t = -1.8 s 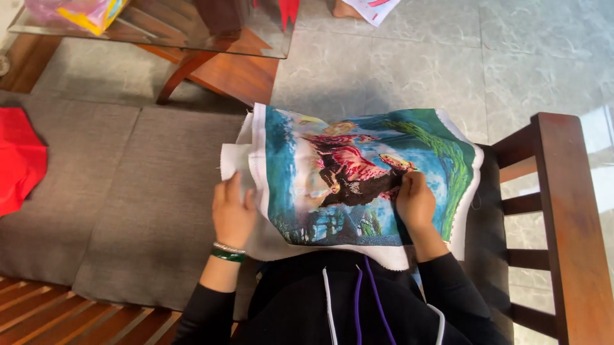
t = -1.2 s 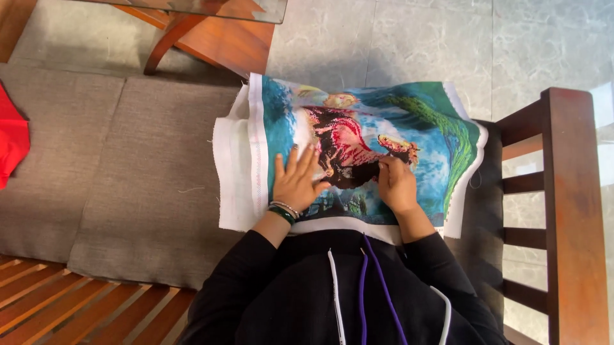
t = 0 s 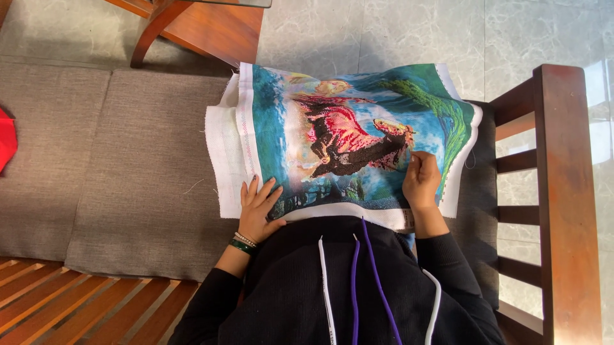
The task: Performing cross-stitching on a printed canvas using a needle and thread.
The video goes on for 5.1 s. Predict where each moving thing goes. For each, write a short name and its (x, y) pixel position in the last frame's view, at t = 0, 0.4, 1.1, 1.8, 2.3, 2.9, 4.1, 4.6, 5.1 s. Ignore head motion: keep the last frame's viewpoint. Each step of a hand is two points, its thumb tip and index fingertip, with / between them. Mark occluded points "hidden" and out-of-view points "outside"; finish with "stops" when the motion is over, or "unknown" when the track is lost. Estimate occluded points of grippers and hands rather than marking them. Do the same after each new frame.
horse-print cross-stitch canvas: (341, 144) (343, 145) (343, 145) (341, 147) (342, 147) (347, 147) (354, 157) stops
needle with dark thread: (411, 153) (415, 157) (410, 157) (411, 158) (353, 161) (350, 170) (407, 198) (366, 201) (365, 200)
left hand: (289, 221)/(281, 187) (214, 166)/(192, 162) (216, 217)/(204, 195) (200, 194)/(194, 194) (261, 157)/(238, 153) (354, 176)/(331, 168) (347, 203)/(342, 189) (354, 202)/(350, 185) (359, 201)/(352, 179)
right hand: (417, 158)/(414, 156) (423, 160)/(420, 157) (416, 160)/(413, 157) (416, 160)/(414, 157) (356, 164)/(354, 163) (348, 178)/(344, 182) (423, 200)/(414, 201) (372, 205)/(370, 202) (371, 202)/(368, 200)

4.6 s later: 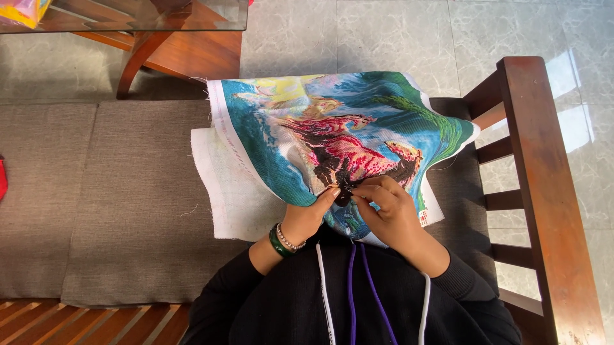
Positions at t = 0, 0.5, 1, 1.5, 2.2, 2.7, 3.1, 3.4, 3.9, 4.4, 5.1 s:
needle with dark thread: (349, 191) (349, 190) (347, 190) (346, 190) (345, 187) (351, 185) (509, 247) (363, 198) (348, 191) stops
right hand: (355, 194)/(353, 191) (355, 192)/(351, 190) (350, 189)/(351, 189) (350, 189)/(350, 191) (348, 188)/(351, 180) (375, 187)/(364, 188) (603, 262)/(566, 269) (381, 201)/(371, 199) (357, 192)/(350, 192) (354, 189)/(352, 188) (352, 189)/(354, 186)

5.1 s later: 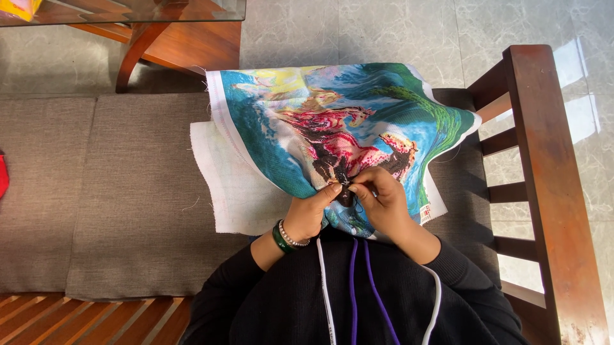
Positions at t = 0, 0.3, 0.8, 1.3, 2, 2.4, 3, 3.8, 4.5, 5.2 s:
needle with dark thread: (347, 183) (336, 179) (428, 114) (499, 106) (352, 186) (351, 186) (350, 184) (347, 186) (339, 183) (336, 195)
left hand: (340, 195)/(335, 179) (346, 191)/(343, 171) (329, 203)/(339, 185) (331, 199)/(339, 185) (344, 198)/(330, 174) (344, 199)/(329, 171) (341, 192)/(333, 169) (343, 188)/(336, 170) (342, 184)/(343, 169) (342, 190)/(334, 164)
right hand: (354, 183)/(357, 180) (355, 184)/(341, 179) (496, 95)/(493, 94) (582, 85)/(577, 80) (359, 188)/(356, 186) (358, 187)/(355, 186) (357, 182)/(355, 181) (353, 183)/(351, 185) (353, 184)/(342, 181) (350, 203)/(339, 202)

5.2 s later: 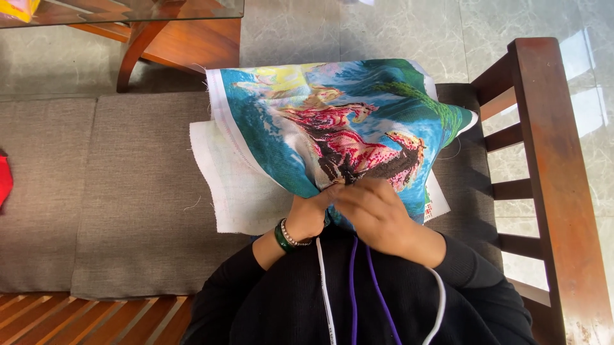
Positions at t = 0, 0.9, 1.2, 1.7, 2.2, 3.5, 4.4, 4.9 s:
needle with dark thread: (335, 194) (361, 189) (351, 188) (350, 188) (350, 187) (346, 185) (334, 181) (393, 116)
left hand: (342, 187)/(333, 161) (331, 196)/(337, 178) (325, 198)/(336, 186) (330, 196)/(336, 184) (331, 194)/(338, 182) (339, 184)/(328, 162) (341, 192)/(339, 168) (330, 198)/(338, 185)
right hand: (349, 201)/(338, 200) (371, 202)/(366, 197) (357, 191)/(357, 189) (356, 190)/(355, 191) (356, 190)/(354, 190) (351, 185)/(349, 185) (349, 181)/(341, 176) (445, 88)/(447, 86)

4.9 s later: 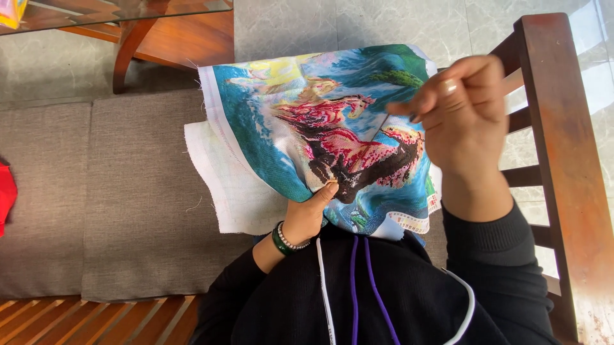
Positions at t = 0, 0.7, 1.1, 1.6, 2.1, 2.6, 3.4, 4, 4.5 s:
needle with dark thread: (389, 114) (355, 175) (347, 176) (346, 176) (339, 180) (344, 185) stops
left hand: (331, 196)/(337, 184) (338, 196)/(332, 178) (339, 195)/(328, 172) (339, 190)/(327, 166) (335, 189)/(330, 166) (340, 196)/(334, 176) (343, 192)/(336, 172) (343, 192)/(337, 170) (342, 197)/(336, 177)
right hand: (444, 81)/(445, 80) (372, 170)/(359, 170) (353, 174)/(347, 177) (354, 175)/(349, 179) (352, 165)/(350, 174) (347, 170)/(351, 180) (353, 173)/(349, 180) (352, 171)/(342, 179) (350, 170)/(343, 180)

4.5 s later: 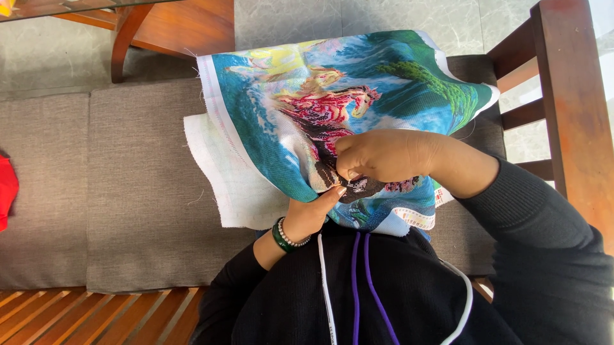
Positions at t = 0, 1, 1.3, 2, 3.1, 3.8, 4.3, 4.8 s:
left hand: (345, 196)/(338, 175) (344, 203)/(339, 184) (344, 194)/(337, 172) (325, 197)/(336, 177) (338, 193)/(329, 173) (339, 193)/(330, 172) stops
right hand: (353, 167)/(345, 178) (348, 177)/(355, 184) (345, 181)/(348, 181) (433, 275)/(424, 301) (358, 172)/(358, 178) (351, 166)/(351, 172) (347, 171)/(357, 179) (348, 174)/(355, 180)

